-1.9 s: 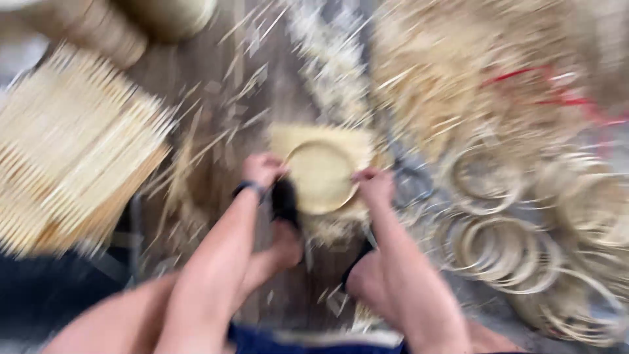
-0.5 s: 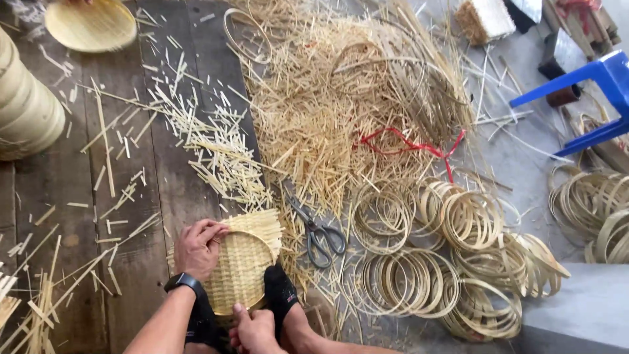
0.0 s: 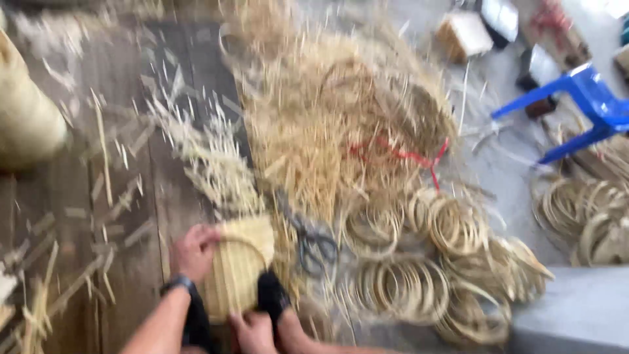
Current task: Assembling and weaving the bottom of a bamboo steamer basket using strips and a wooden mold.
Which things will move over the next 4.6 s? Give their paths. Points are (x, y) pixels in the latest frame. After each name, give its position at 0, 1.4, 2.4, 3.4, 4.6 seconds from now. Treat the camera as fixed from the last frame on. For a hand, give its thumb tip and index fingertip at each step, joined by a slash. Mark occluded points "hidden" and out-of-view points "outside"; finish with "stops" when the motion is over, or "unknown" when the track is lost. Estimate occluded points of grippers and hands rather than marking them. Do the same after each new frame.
woven bamboo mat: (234, 270) (225, 275) (220, 287) (239, 272) (228, 255)
thin bamboo hoop: (232, 277) (224, 276) (221, 287) (236, 268) hidden
large metal scissors: (308, 239) (308, 239) (308, 239) (308, 239) (307, 262)
left hand: (214, 239)/(218, 235) (217, 228)/(214, 235) (214, 237)/(209, 246) (235, 238)/(221, 222) (251, 280)/(222, 240)
right hand: (231, 318)/(236, 331) (240, 238)/(241, 237) (224, 231)/(233, 233) (330, 237)/(346, 236) (303, 280)/(316, 279)

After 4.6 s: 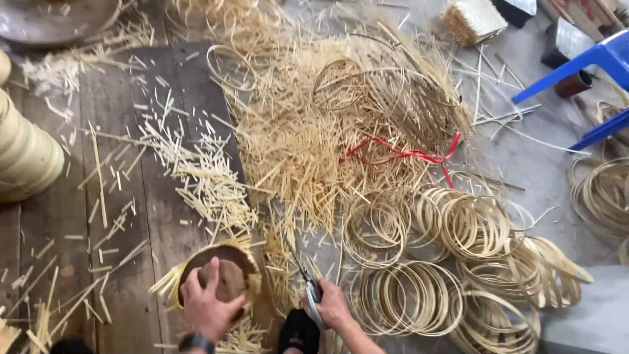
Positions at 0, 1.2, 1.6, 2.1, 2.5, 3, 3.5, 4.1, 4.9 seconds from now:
woven bamboo mat: (214, 280) (228, 295) (231, 297) (224, 297) (225, 299) (222, 294) (225, 296) (223, 298) (225, 292)
round wooden mold: (220, 280) (232, 288) (235, 291) (227, 293) (227, 299) (224, 293) (226, 295) (224, 298) (225, 291)
large metal scissors: (307, 280) (289, 276) (289, 275) (279, 274) (281, 274) (277, 271) (277, 271) (270, 270) (272, 270)
left hand: (246, 303)/(213, 263) (254, 303)/(221, 260) (248, 318)/(234, 262) (257, 304)/(222, 262) (239, 324)/(242, 268) (249, 310)/(227, 266) (249, 311)/(223, 269) (229, 327)/(236, 275) (243, 311)/(218, 266)
right hand: (301, 300)/(316, 298) (300, 288)/(309, 277) (300, 286)/(309, 274) (289, 283)/(300, 265) (291, 285)/(302, 270) (286, 281)/(295, 264) (286, 280)/(294, 266) (284, 282)/(289, 261) (283, 277)/(291, 261)

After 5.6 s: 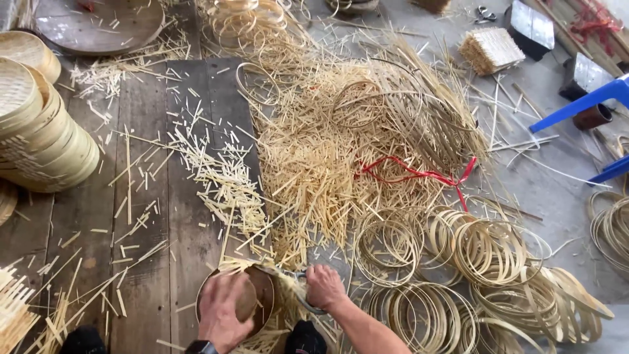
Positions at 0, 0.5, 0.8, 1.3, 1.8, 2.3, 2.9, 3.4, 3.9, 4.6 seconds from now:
woven bamboo mat: (237, 302) (236, 302) (236, 307) (220, 315) (218, 314) (227, 319) (224, 320) (216, 310) (225, 303) (202, 325)
thin bamboo hoop: hidden hidden hidden hidden (218, 314) (227, 319) (224, 320) (216, 310) (224, 301) (202, 325)
round wooden mold: (237, 301) (235, 301) (236, 306) (222, 317) (218, 314) (226, 324) (224, 322) (217, 312) (238, 313) (241, 329)
large metal scissors: (295, 279) (291, 281) (288, 284) (272, 293) (297, 264) (300, 277) stops
left hand: (245, 328)/(255, 277) (250, 322)/(238, 270) (251, 322)/(242, 277) (235, 338)/(226, 289) (206, 279)/(197, 274) (230, 282)/(222, 284) (189, 320)/(184, 320) (200, 343)/(204, 339) (210, 329)/(203, 314) (164, 315)/(169, 312)
right hand: (314, 286)/(314, 275) (309, 289)/(310, 275) (310, 296)/(307, 276) (287, 300)/(289, 280) (289, 292)/(296, 282) (254, 302)/(257, 304) (259, 315)/(259, 318) (247, 327)/(246, 334) (237, 317)/(247, 305) (241, 345)/(254, 308)

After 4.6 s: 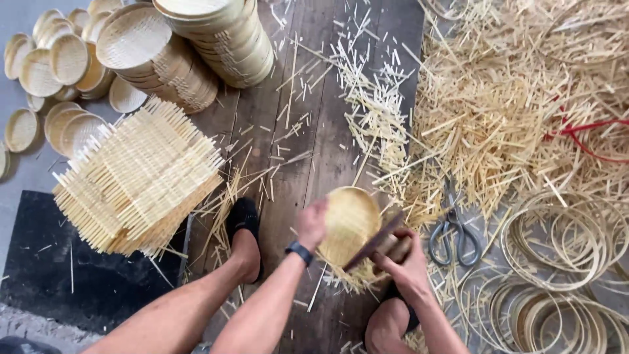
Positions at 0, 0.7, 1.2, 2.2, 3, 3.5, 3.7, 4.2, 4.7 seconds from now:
woven bamboo mat: (349, 224) (313, 43) outside hidden hidden hidden hidden hidden hidden
thin bamboo hoop: (349, 224) (313, 43) outside hidden hidden hidden hidden hidden hidden
round wooden mold: (379, 244) (408, 249) (353, 234) hidden hidden hidden hidden hidden hidden
woven bamboo mat: (138, 172) (138, 172) (138, 172) (339, 217) (353, 208) stops
thin bamboo hoop: hidden hidden hidden hidden hidden hidden hidden (431, 231) (396, 290)
left hand: (324, 202)/(328, 202) (339, 184)/(342, 178) (314, 213)/(307, 193) (353, 274)/(362, 262) (323, 212)/(315, 201) (308, 203)/(286, 187) (316, 198)/(296, 177) (391, 185)/(405, 187) (373, 177)/(366, 226)
right hand: (375, 257)/(395, 233) (409, 263)/(427, 241) (375, 244)/(379, 252) (383, 232)/(387, 227) (414, 213)/(424, 209) (502, 266)/(514, 264) (527, 261)/(530, 262) (489, 224)/(497, 197) (374, 232)/(379, 229)

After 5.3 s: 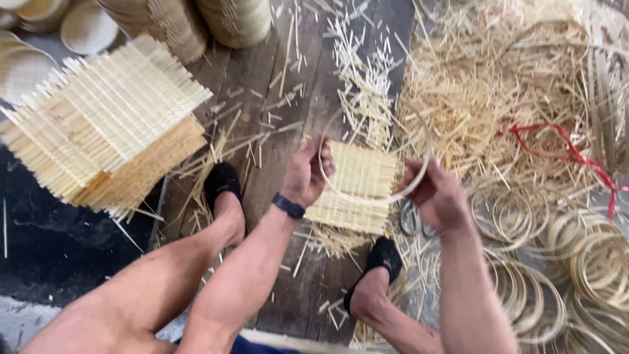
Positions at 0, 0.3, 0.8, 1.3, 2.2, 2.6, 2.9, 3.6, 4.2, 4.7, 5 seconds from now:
woven bamboo mat: (352, 187) (352, 187) (352, 187) (352, 187) (352, 187) (352, 187) (352, 187) (352, 187) (338, 170) (337, 173) (346, 162)
thin bamboo hoop: (375, 157) (365, 197) (345, 183) (334, 186) (334, 189) (333, 189) (333, 192) (336, 192) (332, 190) (329, 186) (337, 179)
left hand: (316, 136)/(329, 144) (336, 151)/(336, 167) (311, 153)/(312, 159) (298, 175)/(303, 162) (299, 179)/(298, 174) (300, 181)/(298, 176) (297, 185)/(295, 179) (334, 153)/(340, 153) (331, 154)/(331, 157) (334, 147)/(327, 150) (313, 148)/(305, 142)
right hand: (438, 155)/(408, 165) (419, 172)/(416, 192) (380, 190)/(381, 187) (369, 186)/(374, 187) (366, 194)/(372, 191) (367, 195)/(372, 193) (365, 196)/(370, 194) (320, 224)/(323, 233) (347, 159)/(344, 160) (352, 149)/(350, 160) (329, 142)/(333, 149)

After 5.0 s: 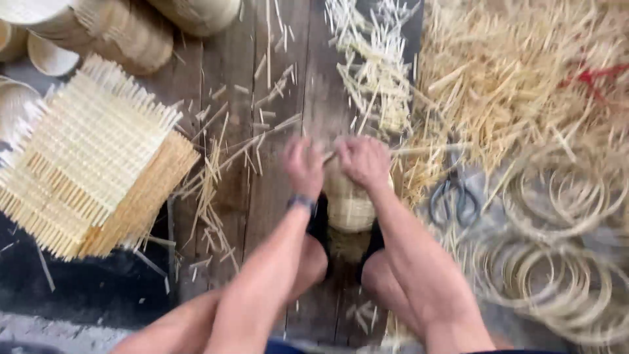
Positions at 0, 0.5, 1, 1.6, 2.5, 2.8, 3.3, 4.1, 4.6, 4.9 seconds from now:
round wooden mold: hidden hidden (363, 194) (362, 191) (362, 201) (367, 207) (374, 205) (372, 205) (377, 202) (372, 207)
large metal scissors: (453, 190) (453, 190) (453, 190) (468, 227) (453, 228) (440, 247) (429, 213) (430, 204) (433, 200) (428, 206)
woven bamboo mat: (354, 192) (358, 208) (364, 195) (362, 189) (363, 201) (368, 207) (374, 207) (373, 205) (378, 204) (371, 207)
thin bamboo hoop: (354, 192) (358, 207) hidden hidden hidden hidden hidden hidden hidden hidden
left hand: (323, 159)/(313, 153) (337, 172)/(323, 158) (347, 223)/(361, 218) (365, 187)/(358, 165) (384, 217)/(372, 175) (384, 223)/(380, 182) (386, 220)/(374, 176) (380, 240)/(398, 190) (380, 227)/(392, 184) (370, 234)/(397, 195)
right hand: (338, 153)/(345, 157) (398, 163)/(398, 163) (456, 233)/(469, 224) (436, 236)/(444, 237) (425, 233)/(432, 254) (428, 239)/(443, 238) (438, 217)/(446, 217) (441, 206)/(451, 206) (446, 206)/(454, 203) (443, 209)/(449, 201)

